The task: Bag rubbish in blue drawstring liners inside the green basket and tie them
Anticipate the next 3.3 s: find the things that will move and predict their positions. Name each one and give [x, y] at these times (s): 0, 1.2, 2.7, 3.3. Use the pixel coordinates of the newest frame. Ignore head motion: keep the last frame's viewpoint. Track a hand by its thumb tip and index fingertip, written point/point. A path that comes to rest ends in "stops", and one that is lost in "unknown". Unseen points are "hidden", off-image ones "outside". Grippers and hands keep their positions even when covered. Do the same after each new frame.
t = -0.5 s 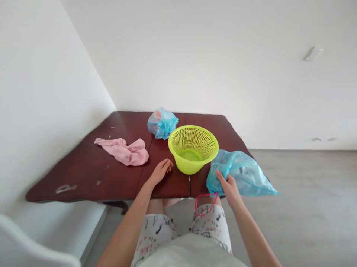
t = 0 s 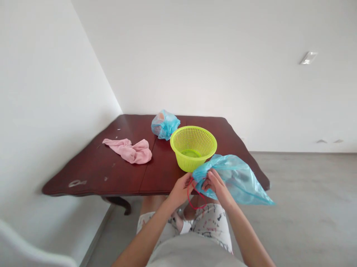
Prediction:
blue drawstring liner: [233, 179] [233, 180] [222, 184] [221, 184]
left hand: [199, 183]/[199, 183] [198, 181]/[197, 169] [194, 180]/[196, 180] [188, 183]/[189, 181]
right hand: [208, 175]/[204, 175] [199, 188]/[202, 189] [203, 199]/[197, 203] [208, 182]/[209, 192]

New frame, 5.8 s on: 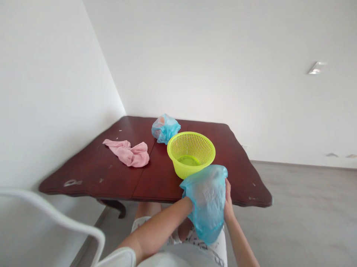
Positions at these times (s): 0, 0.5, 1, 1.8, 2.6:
blue drawstring liner: hidden [204, 202] [212, 196] [223, 189] [222, 190]
white plastic bag with black and orange print: hidden hidden [173, 198] [123, 138] [142, 131]

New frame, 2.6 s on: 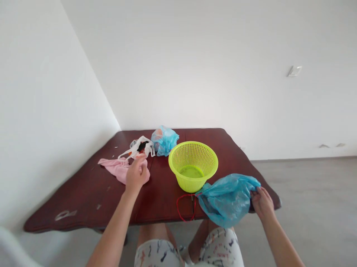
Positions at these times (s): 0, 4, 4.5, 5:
blue drawstring liner: [229, 199] [218, 155] stops
blue drawstring liner: [165, 141] [165, 141] [167, 141] [162, 149]
left hand: [144, 167]/[146, 160] [168, 176]/[169, 174] [168, 155]/[168, 154] [143, 150]/[145, 151]

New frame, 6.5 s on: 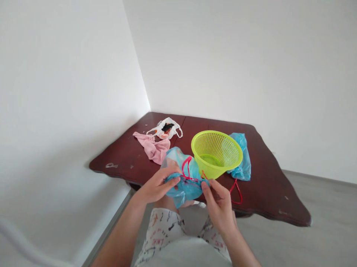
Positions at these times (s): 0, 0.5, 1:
left hand: [180, 177]/[181, 182] [169, 171]/[175, 179] [187, 188]/[184, 183]
right hand: [203, 184]/[204, 195] [219, 185]/[215, 194] [219, 186]/[220, 180]

